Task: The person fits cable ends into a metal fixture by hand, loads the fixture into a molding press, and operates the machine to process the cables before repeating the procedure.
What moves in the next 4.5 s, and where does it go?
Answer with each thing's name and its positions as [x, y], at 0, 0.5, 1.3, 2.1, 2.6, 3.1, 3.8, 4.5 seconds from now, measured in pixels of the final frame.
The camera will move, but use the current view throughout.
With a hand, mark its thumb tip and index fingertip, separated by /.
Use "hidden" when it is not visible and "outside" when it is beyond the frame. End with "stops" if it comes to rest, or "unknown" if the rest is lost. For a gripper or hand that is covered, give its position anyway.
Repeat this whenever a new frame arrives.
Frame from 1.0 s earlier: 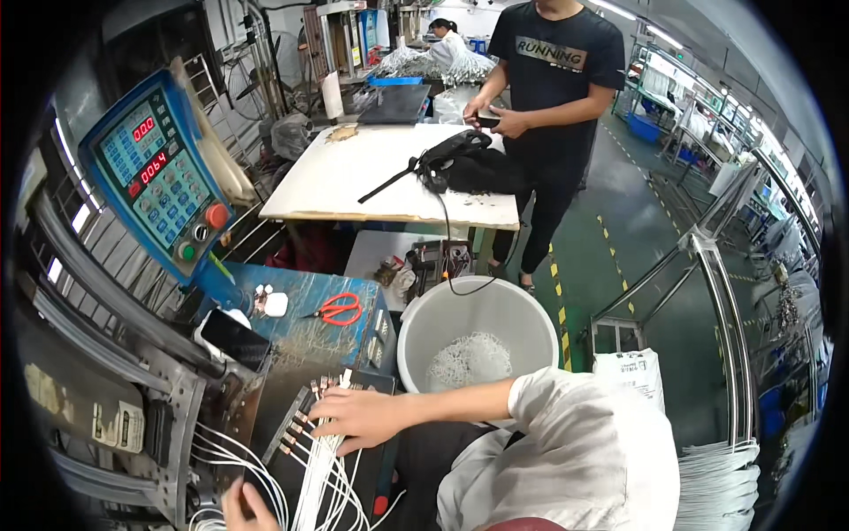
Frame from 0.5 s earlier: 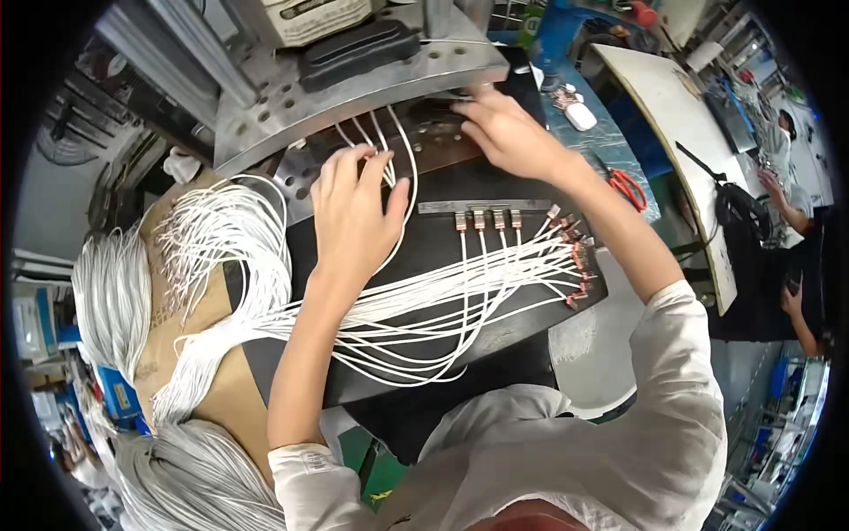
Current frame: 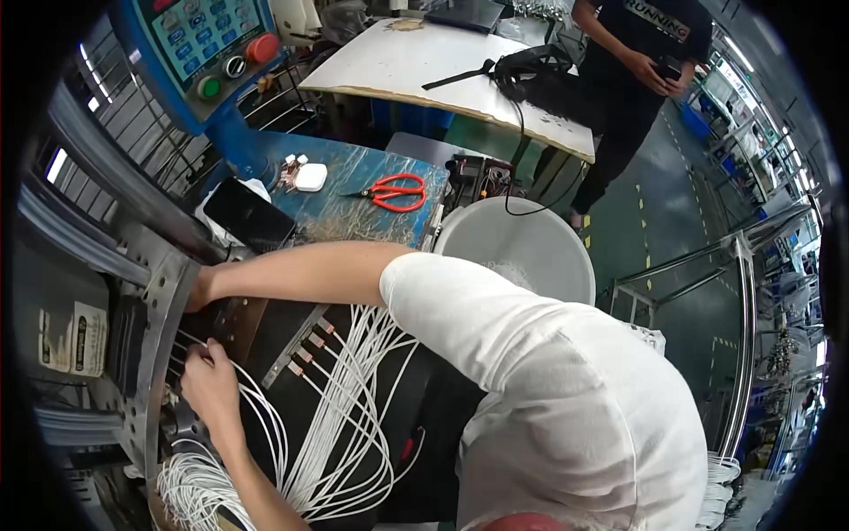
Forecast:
metal fixture bar: [295, 345] [295, 345] [295, 345] [219, 344] hidden hidden hidden hidden
set of four white cables: [340, 393] [340, 393] [340, 393] [277, 349] [259, 371] [256, 362] [244, 351] [244, 351]
left hand: [210, 343]/[205, 355] [182, 482]/[174, 479] [232, 379]/[219, 364] [316, 360]/[298, 373] [208, 340]/[211, 352] [195, 340]/[165, 346] [434, 521]/[434, 502] [396, 504]/[391, 497]
right hand: [166, 308]/[154, 296] [246, 316]/[245, 301] [495, 319]/[456, 317] [243, 307]/[236, 307] [189, 262]/[181, 251] [186, 280]/[177, 275] [513, 398]/[489, 411] [456, 347]/[433, 349]

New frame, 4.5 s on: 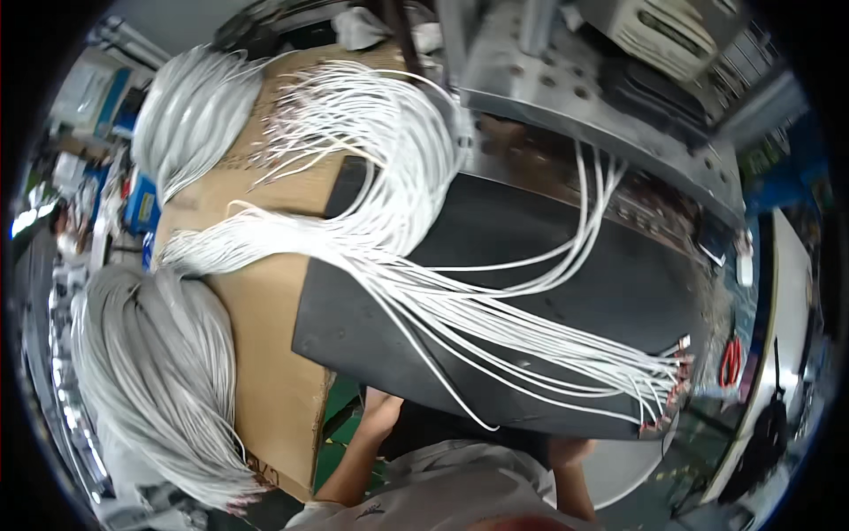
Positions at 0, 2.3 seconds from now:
bundle of white cables with connectors: [511, 329] [580, 356]
left hand: [405, 373]/[408, 362] [701, 401]/[686, 403]
right hand: [586, 426]/[583, 402] [769, 390]/[757, 356]

